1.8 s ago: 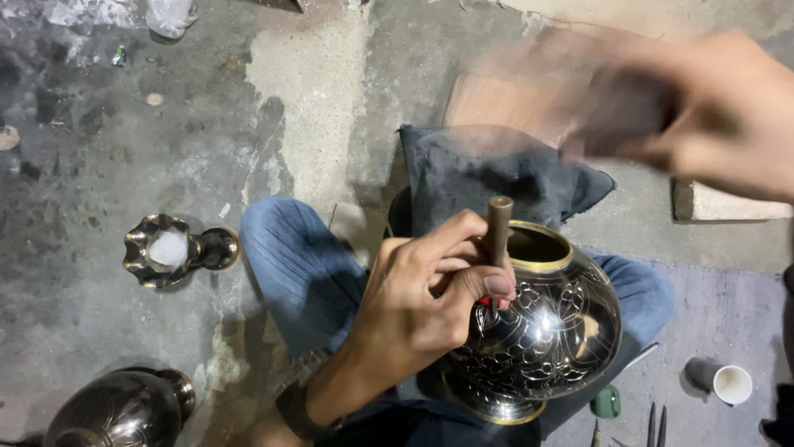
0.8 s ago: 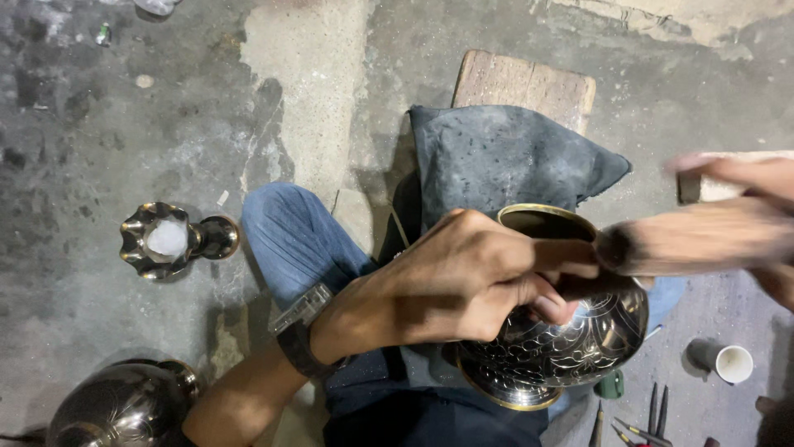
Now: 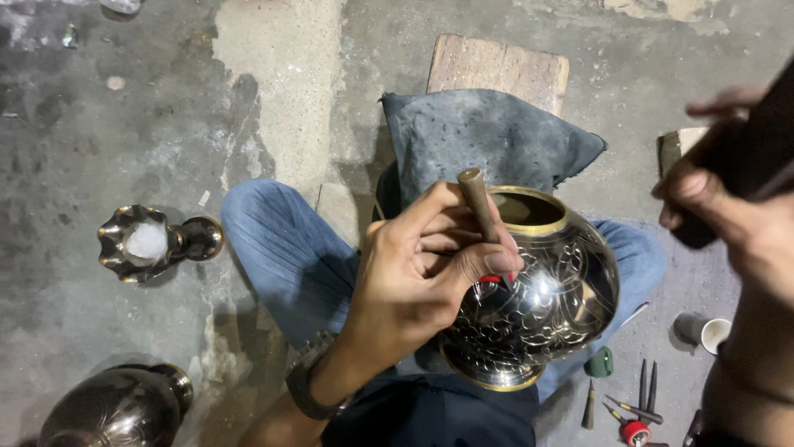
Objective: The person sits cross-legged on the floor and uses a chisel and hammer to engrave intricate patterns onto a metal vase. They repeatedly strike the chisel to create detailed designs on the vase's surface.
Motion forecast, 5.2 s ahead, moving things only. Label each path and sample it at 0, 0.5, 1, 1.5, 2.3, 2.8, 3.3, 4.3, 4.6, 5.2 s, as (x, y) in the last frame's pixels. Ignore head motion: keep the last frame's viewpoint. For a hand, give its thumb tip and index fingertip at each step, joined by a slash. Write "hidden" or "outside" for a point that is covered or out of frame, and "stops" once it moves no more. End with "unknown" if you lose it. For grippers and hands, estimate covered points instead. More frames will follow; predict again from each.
metal engraving chisel: (485, 223) (506, 225) (535, 225) (561, 237) (562, 260) (586, 300) (603, 328) (442, 242) (449, 245) (473, 257)
flat wooden mallet stick: (742, 161) (514, 88) (580, 152) (658, 200) (659, 195) (753, 303) (703, 336) (354, 90) (436, 181) (653, 7)
left hand: (508, 250)/(497, 226) (512, 246)/(517, 228) (527, 244)/(541, 224) (536, 258)/(573, 228) (521, 281)/(559, 265) (547, 321)/(595, 308) (520, 303)/(587, 316) (461, 249)/(456, 246) (462, 250)/(467, 255) (480, 270)/(471, 251)
right hand: (677, 157)/(699, 109) (531, 168)/(493, 86) (634, 165)/(594, 106) (643, 183)/(623, 121) (638, 211)/(625, 161) (706, 293)/(723, 251) (685, 291)/(707, 259) (485, 127)/(442, 56) (522, 130)/(497, 127) (547, 131)/(553, 45)

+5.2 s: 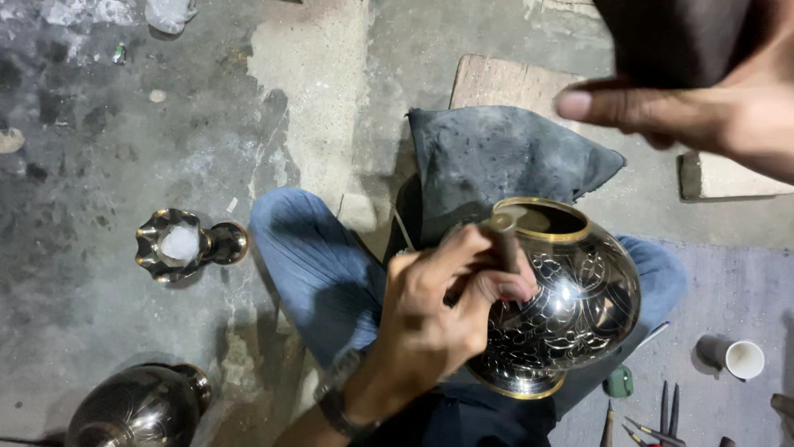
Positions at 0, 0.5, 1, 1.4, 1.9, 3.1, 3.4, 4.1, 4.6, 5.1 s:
metal engraving chisel: (509, 255) (594, 298) (549, 273) (593, 314) (499, 268) (475, 252) (474, 254) (478, 258) (541, 285) (544, 293)
flat wooden mallet stick: (676, 37) (712, 233) (684, 197) (743, 271) outside (496, 187) (426, 97) (482, 162) (690, 239) outside
left hand: (515, 268)/(507, 249) (548, 294)/(602, 277) (525, 277)/(549, 282) (506, 303)/(585, 285) (516, 282)/(526, 266) (488, 257)/(484, 265) (483, 260)/(482, 269) (490, 263)/(481, 269) (511, 287)/(539, 279) (514, 284)/(538, 277)
right hand: (576, 146)/(581, 70) (687, 250)/(680, 183) (699, 213)/(659, 156) (725, 275)/(724, 239) (734, 247)/(776, 221) (628, 139)/(506, 114) (503, 121)/(393, 97) (591, 142)/(526, 99) (695, 225)/(663, 170) (733, 247)/(709, 183)

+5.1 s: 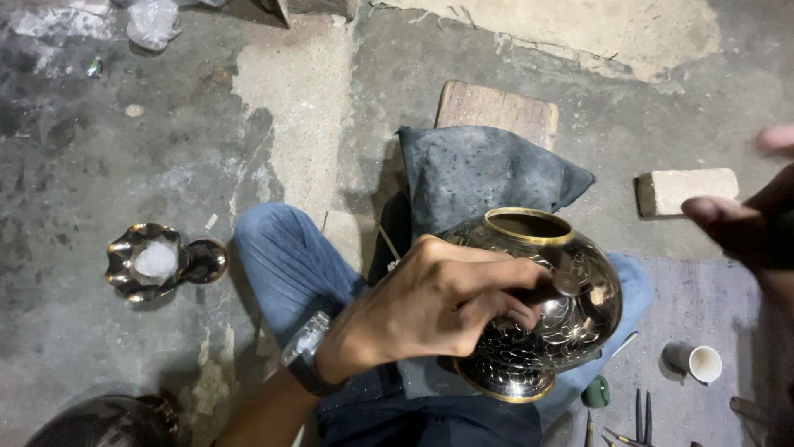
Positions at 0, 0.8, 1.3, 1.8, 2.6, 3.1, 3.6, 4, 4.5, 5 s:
metal engraving chisel: (543, 291) (496, 218) (545, 241) (530, 241) (458, 223) (465, 222) (446, 230) (443, 234) (513, 221) (545, 245)
flat wooden mallet stick: (769, 223) (685, 268) (710, 209) (636, 224) (479, 153) (463, 123) (388, 164) (390, 163) (707, 98) (734, 192)
left hand: (516, 282)/(537, 276) (498, 239)/(516, 212) (522, 257)/(553, 241) (517, 252)/(541, 238) (471, 232)/(468, 232) (478, 227)/(477, 228) (466, 234)/(459, 238) (462, 239)/(455, 241) (501, 232)/(519, 225) (527, 261)/(546, 244)
right hand: (696, 251)/(673, 194) (614, 269)/(631, 273) (676, 238)/(674, 224) (645, 197)/(660, 169) (581, 112)/(511, 113) (579, 118)/(498, 118) (497, 125)/(428, 103) (458, 135)/(374, 124) (650, 174)/(651, 135) (691, 224)/(687, 211)

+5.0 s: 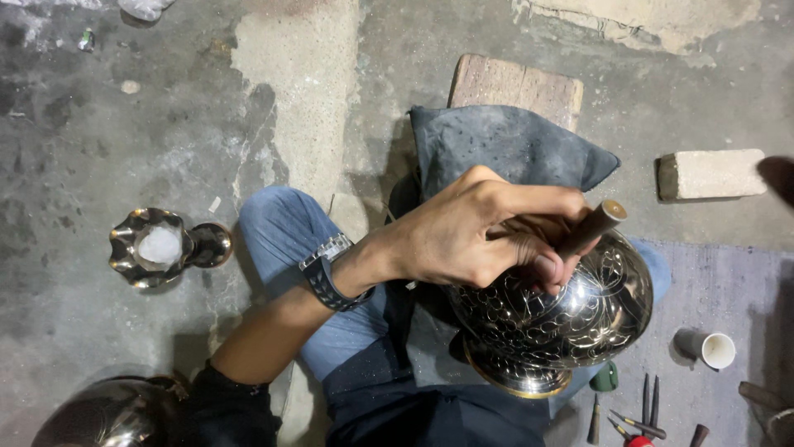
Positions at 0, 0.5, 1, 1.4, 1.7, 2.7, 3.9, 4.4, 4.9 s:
metal engraving chisel: (578, 242) (587, 263) (593, 295) (580, 253) (553, 245) (463, 248) (457, 245) (563, 245) (570, 252)
flat wooden mallet stick: (778, 176) outside (791, 246) (763, 191) (634, 192) (396, 153) (438, 138) (726, 110) (712, 162)
left hand: (556, 260)/(579, 242) (544, 274)/(597, 266) (534, 278)/(593, 287) (544, 259)/(580, 249) (543, 246)/(564, 246) (488, 253)/(474, 248) (486, 260)/(472, 237) (539, 250)/(569, 248) (542, 265)/(582, 230)
right hand: (726, 210)/(722, 197) (751, 233)/(745, 226) (739, 265)/(736, 246) (711, 198)/(710, 173) (658, 159)/(643, 131) (533, 109)/(482, 114) (558, 112)/(487, 93) (689, 156)/(701, 97) (683, 171)/(690, 123)

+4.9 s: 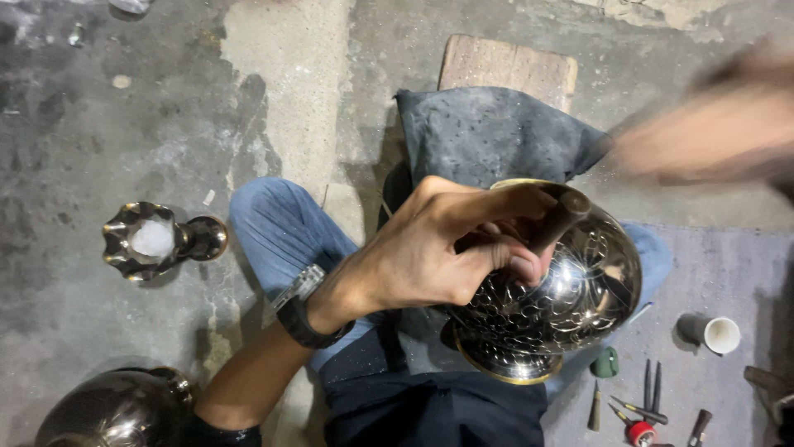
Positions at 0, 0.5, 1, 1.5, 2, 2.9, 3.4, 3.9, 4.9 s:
metal engraving chisel: (550, 230) (560, 260) (566, 277) (553, 245) (504, 232) (446, 263) (447, 260) (432, 224) (409, 166)
flat wooden mallet stick: (707, 134) (761, 180) (747, 288) (684, 212) (619, 84) (390, 176) (445, 200) (460, 204) (677, 214)
left hand: (522, 244)/(562, 206) (529, 264)/(568, 239) (531, 290)/(569, 278) (522, 275)/(544, 239) (492, 238)/(513, 238) (474, 260)/(452, 263) (477, 262)/(444, 228) (409, 260)/(395, 218) (426, 171)/(401, 152)
right hand: (677, 145)/(684, 94) (691, 193)/(697, 155) (703, 221)/(707, 189) (669, 169)/(664, 133) (581, 104)/(550, 80) (415, 152)/(378, 149) (513, 135)/(442, 133) (559, 131)/(513, 112) (637, 234)/(626, 211)

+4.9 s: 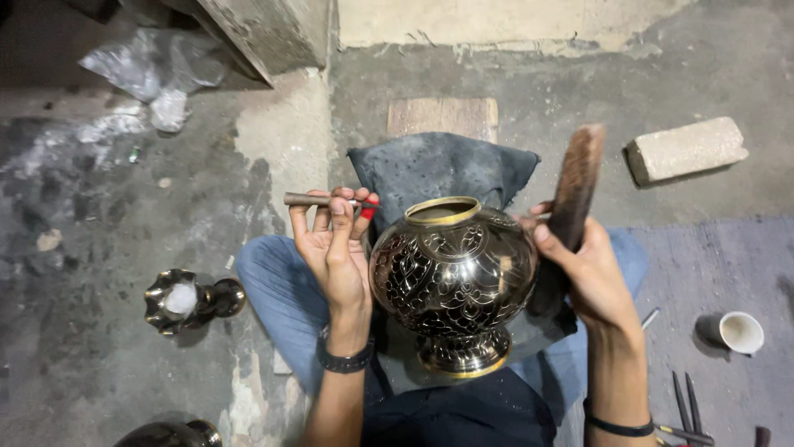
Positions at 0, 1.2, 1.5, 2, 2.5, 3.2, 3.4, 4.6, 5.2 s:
metal engraving chisel: (330, 201) (335, 196) (399, 204) (401, 204) (393, 204) (414, 203) (423, 207) (366, 219) (346, 237)
flat wooden mallet stick: (571, 205) (638, 202) (636, 211) (626, 151) (426, 139) (458, 90) (530, 79) (392, 156) (331, 181)
left hand: (341, 202)/(324, 192) (351, 209)/(339, 184) (404, 219)/(411, 198) (400, 216)/(404, 203) (399, 215)/(400, 197) (404, 218)/(419, 197) (410, 224)/(426, 203) (378, 224)/(372, 222) (364, 242)/(357, 241)
right hand: (537, 227)/(537, 210) (593, 216)/(613, 202) (594, 225)/(610, 221) (584, 168)/(590, 138) (440, 163)/(411, 115) (476, 161)/(458, 103) (488, 144)/(473, 86) (429, 148)/(388, 125) (378, 136)/(353, 136)

